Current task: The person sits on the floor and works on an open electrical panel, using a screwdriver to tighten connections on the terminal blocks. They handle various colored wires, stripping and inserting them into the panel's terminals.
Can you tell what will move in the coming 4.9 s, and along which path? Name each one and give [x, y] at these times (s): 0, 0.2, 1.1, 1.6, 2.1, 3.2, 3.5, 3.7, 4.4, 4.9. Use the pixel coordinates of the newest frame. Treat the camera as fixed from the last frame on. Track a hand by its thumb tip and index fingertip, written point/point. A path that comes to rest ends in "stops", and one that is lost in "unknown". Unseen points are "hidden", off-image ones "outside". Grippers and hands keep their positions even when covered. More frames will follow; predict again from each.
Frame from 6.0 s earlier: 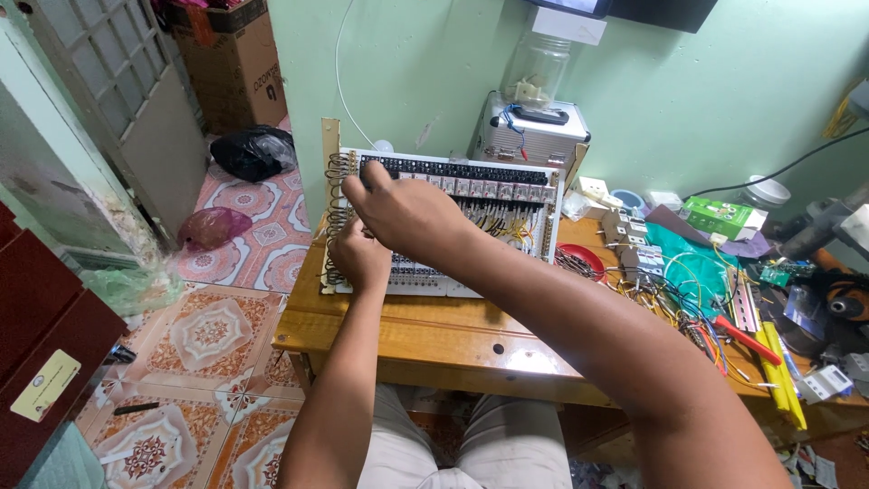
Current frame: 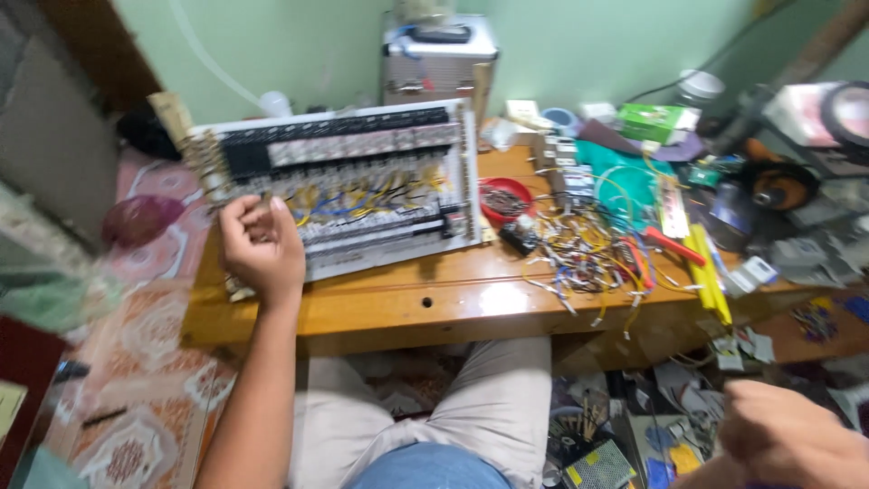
orange and blue screwdriver: hidden outside [687, 439] [659, 428] [659, 395] [302, 194] [310, 188] [316, 192] [271, 183] [247, 183]
left hand: [270, 201]/[259, 204] [416, 207]/[418, 206] [555, 235]/[554, 238] [559, 260]/[544, 253] [525, 239]/[525, 240] [256, 197]/[248, 193] [270, 198]/[251, 190] [266, 199]/[248, 193] [264, 200]/[230, 192] [262, 203]/[237, 197]
right hand: outside [783, 471]/[758, 481] [700, 414]/[697, 437] [662, 399]/[663, 424] [639, 394]/[646, 404] [270, 193]/[275, 194] [276, 185]/[284, 189] [281, 171]/[302, 174] [250, 191]/[254, 170] [194, 210]/[228, 190]

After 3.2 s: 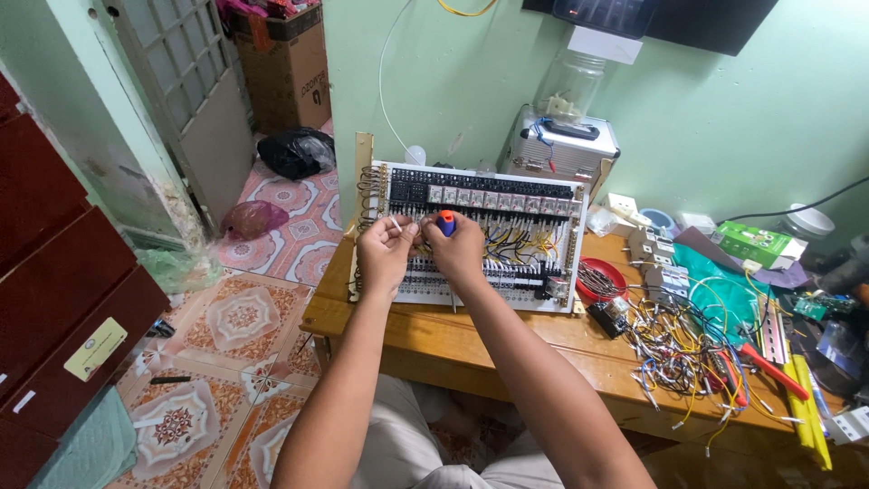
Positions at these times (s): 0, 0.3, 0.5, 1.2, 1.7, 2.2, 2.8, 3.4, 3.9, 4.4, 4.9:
orange and blue screwdriver: [447, 231] [460, 227] [475, 231] [455, 215] [437, 211] [419, 207] hidden hidden hidden hidden hidden
right hand: [424, 223]/[425, 225] [436, 218]/[438, 223] [458, 208]/[465, 214] [437, 217]/[446, 203] [401, 221]/[427, 212] [410, 235]/[409, 210] [429, 213]/[419, 201] [422, 203]/[420, 198] [431, 203]/[420, 198] [434, 208]/[422, 202] [425, 217]/[412, 210]

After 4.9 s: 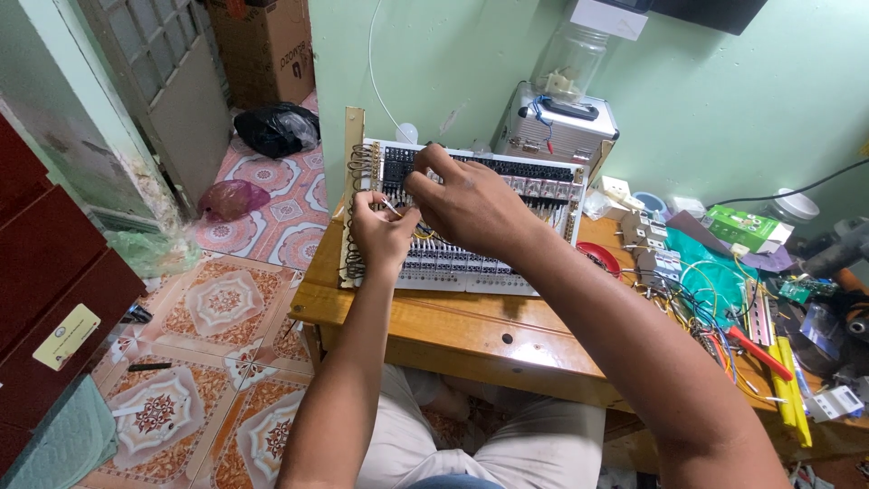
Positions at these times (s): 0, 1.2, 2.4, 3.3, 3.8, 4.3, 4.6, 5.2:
orange and blue screwdriver: hidden [508, 291] [537, 317] [513, 226] [481, 222] [459, 185] [426, 189] [419, 191]
short yellow wire with white ends: [392, 208] [438, 254] [457, 280] [398, 217] [405, 224] [405, 225] [397, 224] [393, 225]
left hand: [415, 211]/[386, 201] [459, 262]/[432, 229] [483, 290]/[467, 264] [414, 206]/[406, 201] [417, 221]/[414, 212] [417, 224]/[414, 216] [415, 224]/[406, 215] [410, 221]/[404, 212]
right hand: [425, 199]/[413, 192] [472, 255]/[461, 251] [496, 271]/[503, 282] [487, 202]/[484, 204] [484, 177]/[480, 173] [465, 171]/[462, 167] [435, 191]/[427, 187] [407, 209]/[394, 202]

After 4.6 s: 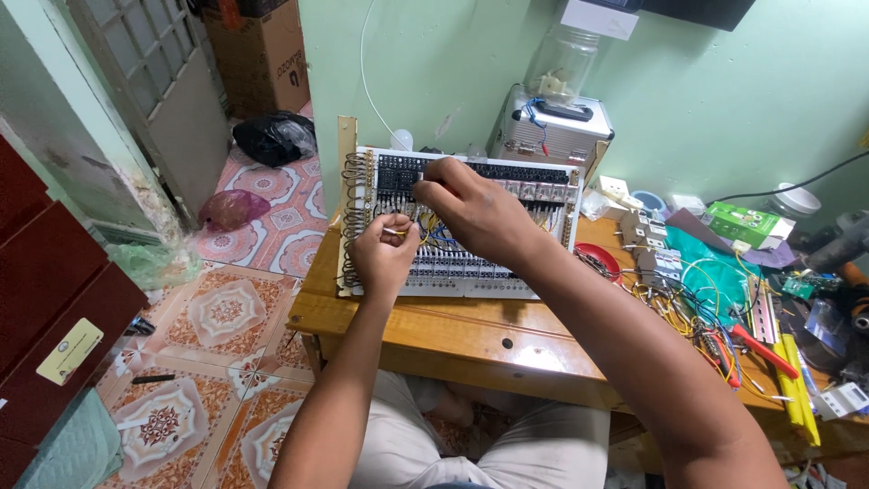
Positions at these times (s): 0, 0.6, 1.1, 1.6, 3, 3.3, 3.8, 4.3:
short yellow wire with white ends: [394, 231] [390, 232] [389, 231] [390, 230] [389, 228] [389, 229] [385, 226] [384, 206]
left hand: [412, 230]/[403, 222] [407, 228]/[401, 219] [409, 225]/[400, 217] [409, 222]/[399, 215] [407, 220]/[400, 218] [407, 220]/[400, 218] [399, 223]/[385, 205] [388, 206]/[380, 203]
right hand: [430, 198]/[421, 195] [402, 217]/[389, 210] [410, 193]/[394, 187] [411, 196]/[393, 191] [407, 212]/[403, 196] [411, 206]/[412, 198] [412, 205]/[417, 201] [417, 201]/[421, 192]

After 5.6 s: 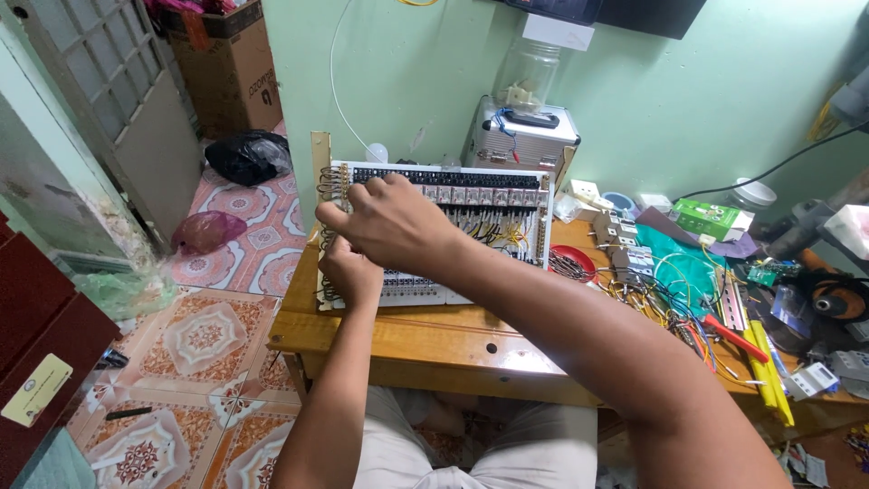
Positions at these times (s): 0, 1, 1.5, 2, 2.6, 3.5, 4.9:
left hand: [358, 242]/[366, 242] [358, 236]/[365, 235] [364, 234]/[367, 235] [362, 233]/[360, 224] [364, 231]/[358, 220] stops
right hand: [345, 235]/[341, 211] [348, 240]/[327, 214] [346, 238]/[325, 212] [365, 197]/[353, 186] [384, 195]/[376, 185] [381, 200]/[375, 195] [380, 210]/[371, 206]

